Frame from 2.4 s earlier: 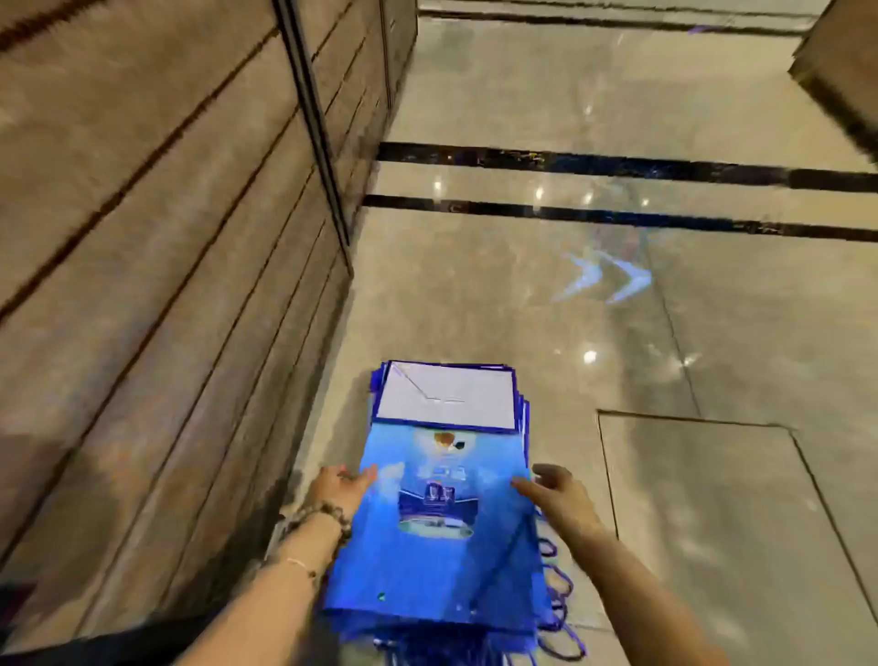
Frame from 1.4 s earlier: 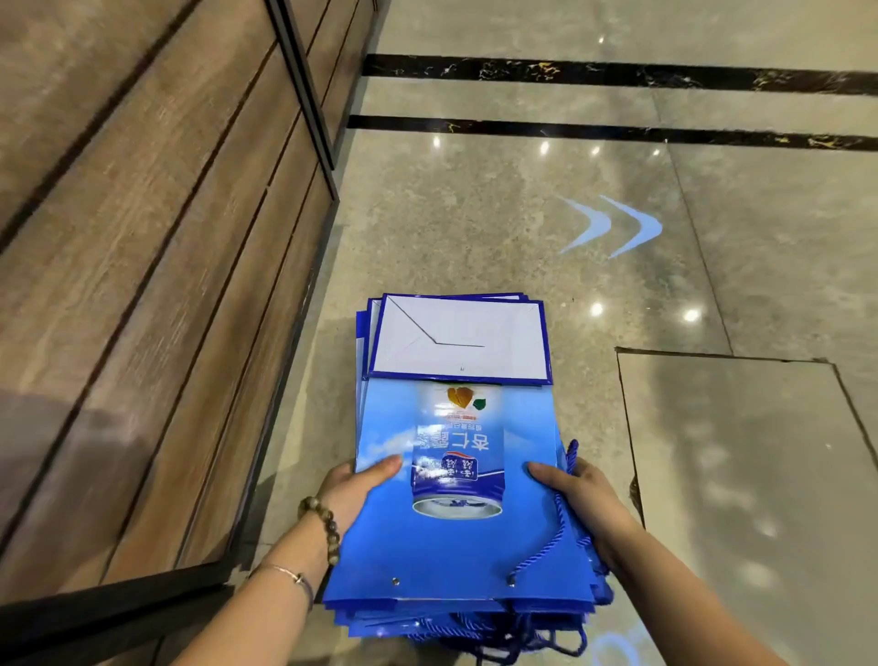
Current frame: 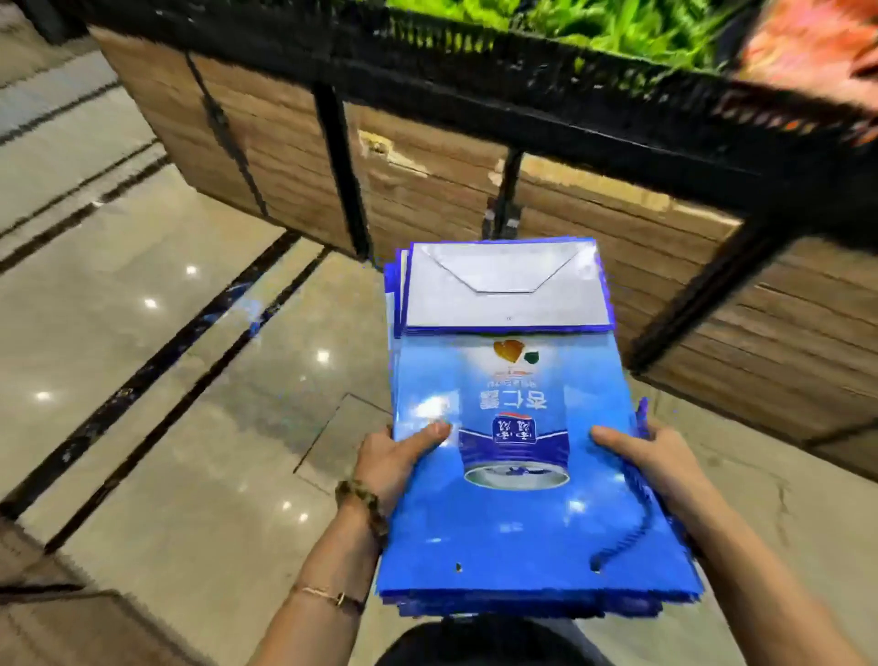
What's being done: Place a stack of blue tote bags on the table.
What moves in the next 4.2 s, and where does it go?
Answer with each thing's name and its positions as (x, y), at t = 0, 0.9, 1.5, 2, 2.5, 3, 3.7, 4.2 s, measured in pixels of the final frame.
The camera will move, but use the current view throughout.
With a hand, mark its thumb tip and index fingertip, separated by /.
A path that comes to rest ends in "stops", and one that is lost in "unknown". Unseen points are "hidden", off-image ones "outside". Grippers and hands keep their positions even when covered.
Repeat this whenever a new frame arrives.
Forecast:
stack of blue tote bags: (516, 428) outside outside hidden hidden hidden hidden hidden
blue rope-handled tote bag: (514, 415) outside outside hidden hidden hidden hidden hidden
left hand: (448, 429)/(448, 430) outside outside unknown
right hand: (588, 432)/(587, 423) outside unknown

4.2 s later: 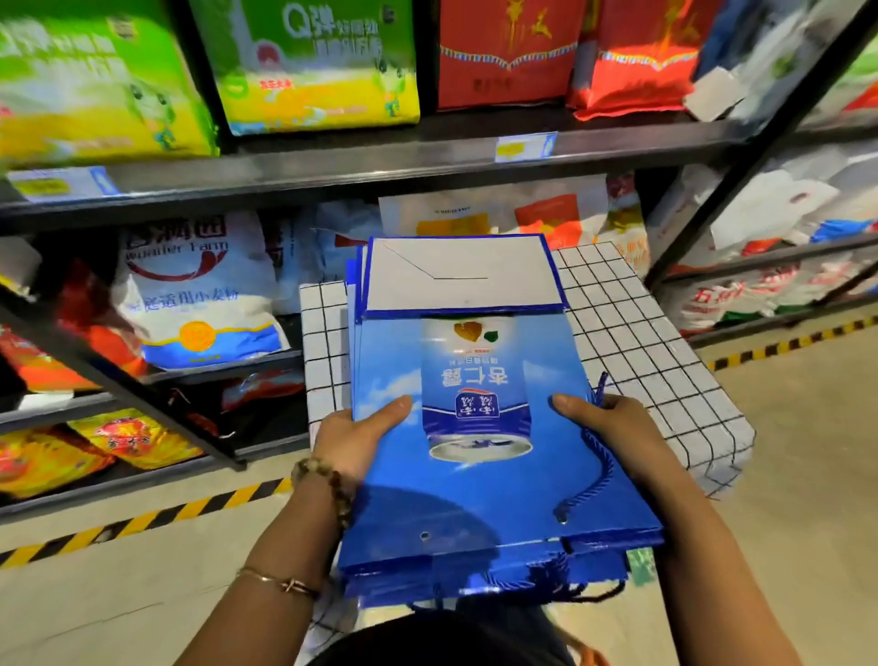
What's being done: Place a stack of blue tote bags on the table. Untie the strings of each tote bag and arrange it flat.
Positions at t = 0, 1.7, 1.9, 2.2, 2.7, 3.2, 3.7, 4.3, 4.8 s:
stack of blue tote bags: (477, 409) (490, 405) (497, 404) (487, 400) (524, 449) stops
blue rope-handled tote bag: (476, 391) (471, 351) (483, 356) (478, 345) (516, 373) (528, 390) (514, 380) (498, 400) (491, 403)
left hand: (408, 403)/(404, 410) (426, 374)/(428, 377) (427, 365)/(426, 375) (439, 369)/(411, 379) (546, 406)/(552, 411) (523, 357)/(524, 375) (469, 370)/(483, 386) (466, 372)/(477, 388) (476, 444)/(462, 431)
right hand: (549, 399)/(552, 410) (530, 354)/(524, 365) (601, 377)/(535, 342) (564, 334)/(570, 348) (613, 279)/(622, 304) (552, 295)/(563, 324) (516, 311)/(506, 290) (483, 401)/(493, 411) (464, 411)/(481, 417)

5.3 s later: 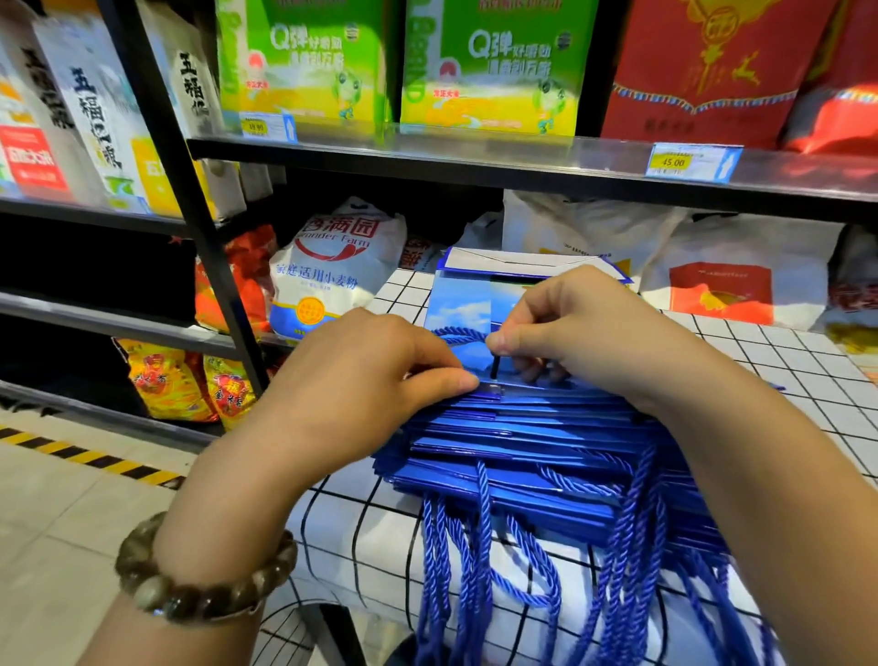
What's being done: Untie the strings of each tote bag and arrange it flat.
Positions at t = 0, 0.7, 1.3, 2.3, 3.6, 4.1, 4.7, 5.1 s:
blue rope-handled tote bag: (528, 336) (530, 323) (547, 316) (544, 311) (582, 164) (564, 285) (526, 317) (553, 298)
left hand: (495, 365)/(471, 379) (432, 357)/(456, 344) (518, 341)/(478, 335) (484, 331)/(523, 318) (679, 359)/(594, 232) (541, 398)/(543, 333) (491, 366)/(467, 355) (573, 313)/(578, 254)
right hand: (477, 340)/(502, 356) (500, 347)/(496, 368) (504, 354)/(481, 355) (513, 364)/(504, 359) (736, 95)/(752, 157) (692, 322)/(705, 336) (514, 401)/(506, 357) (524, 383)/(541, 339)

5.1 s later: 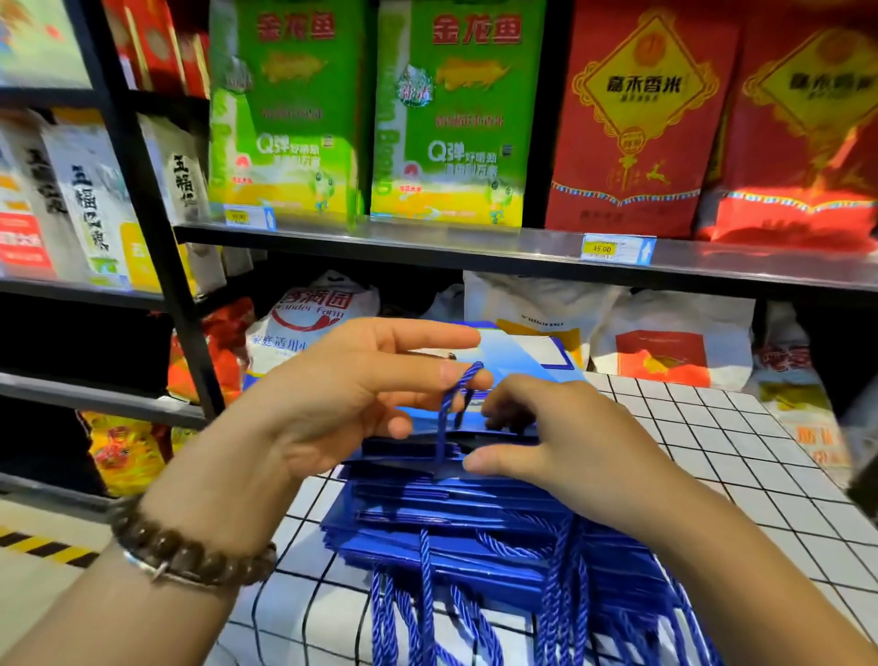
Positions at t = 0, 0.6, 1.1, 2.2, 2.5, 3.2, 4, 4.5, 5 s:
blue rope-handled tote bag: (473, 384) (478, 388) (482, 394) (458, 389) (456, 388) (449, 384) stops
left hand: (480, 401)/(490, 349) (507, 378)/(501, 379) (522, 358)/(513, 382) (541, 446)/(505, 461) (525, 451)/(501, 457) (545, 433)/(504, 462) (526, 464)/(503, 471) (504, 468)/(488, 470) (344, 360)/(328, 396)
right hand: (454, 459)/(473, 417) (499, 352)/(505, 383) (534, 297)/(516, 339) (547, 413)/(552, 417) (533, 413)/(544, 422) (528, 415)/(517, 425) (518, 412)/(510, 431) (516, 390)/(525, 421) (551, 394)/(606, 430)

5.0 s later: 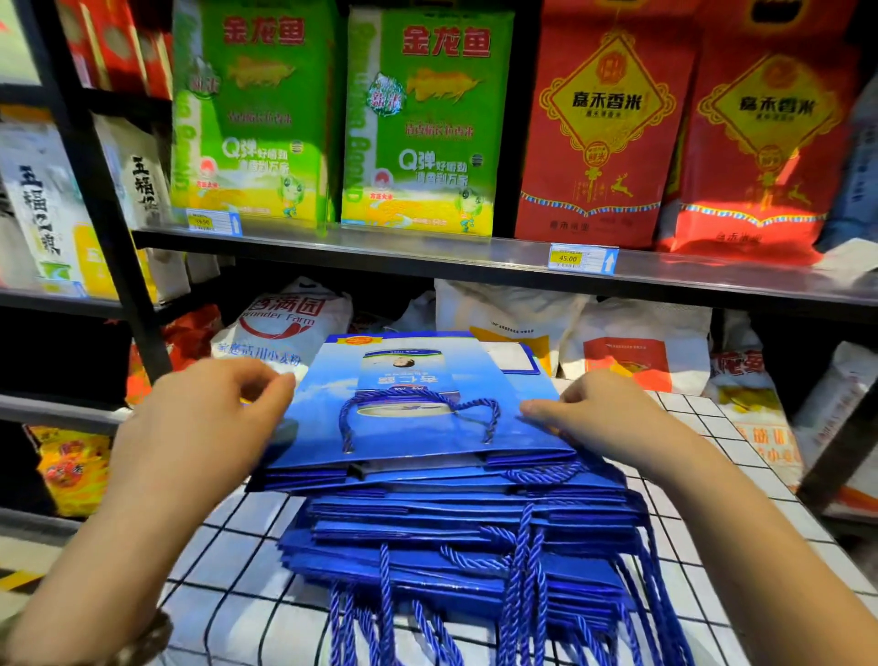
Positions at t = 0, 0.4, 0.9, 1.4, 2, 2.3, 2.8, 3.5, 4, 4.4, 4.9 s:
blue rope-handled tote bag: (412, 394) (411, 394) (653, 375) (782, 521) (707, 520) (696, 516) (699, 513) (686, 517) stops
left hand: (303, 371)/(286, 409) (311, 408)/(308, 396) (527, 342)/(516, 311) (693, 581)/(678, 538) (801, 663)/(744, 566) (795, 660)/(745, 566) (791, 649)/(740, 555) (516, 456)/(500, 436) (516, 469)/(499, 443) (577, 434)/(543, 468) (555, 393)/(530, 436)
right hand: (514, 401)/(567, 436) (499, 395)/(542, 420) (779, 382)/(800, 430) outside (762, 541)/(767, 489) (685, 524)/(685, 474) (648, 492)/(653, 449) (555, 455)/(532, 435) (638, 445)/(636, 442) (554, 331)/(551, 324) (502, 324)/(501, 322)

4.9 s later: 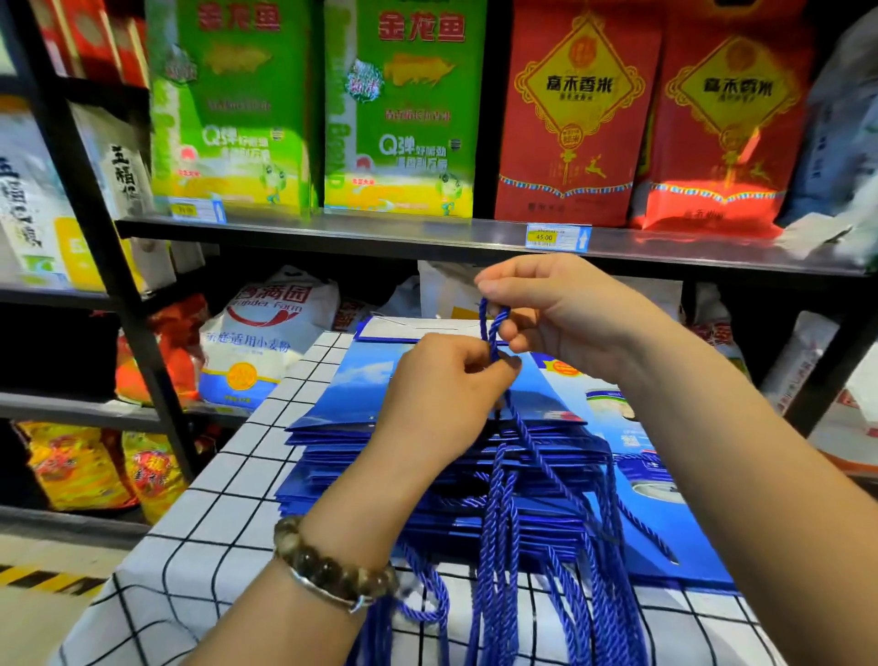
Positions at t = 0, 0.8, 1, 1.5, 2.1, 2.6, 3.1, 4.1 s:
left hand: (524, 350)/(502, 391) (418, 339)/(424, 377) (402, 373)/(406, 389) (361, 375)/(363, 347) (348, 402)/(341, 402) (364, 398)/(354, 400) (372, 391)/(357, 408) (363, 415)/(360, 419)
right hand: (474, 289)/(473, 287) (423, 317)/(429, 339) (396, 313)/(403, 338) (365, 362)/(365, 378) (363, 402)/(361, 414) (375, 406)/(373, 418) (387, 408)/(383, 420) (401, 369)/(426, 404)

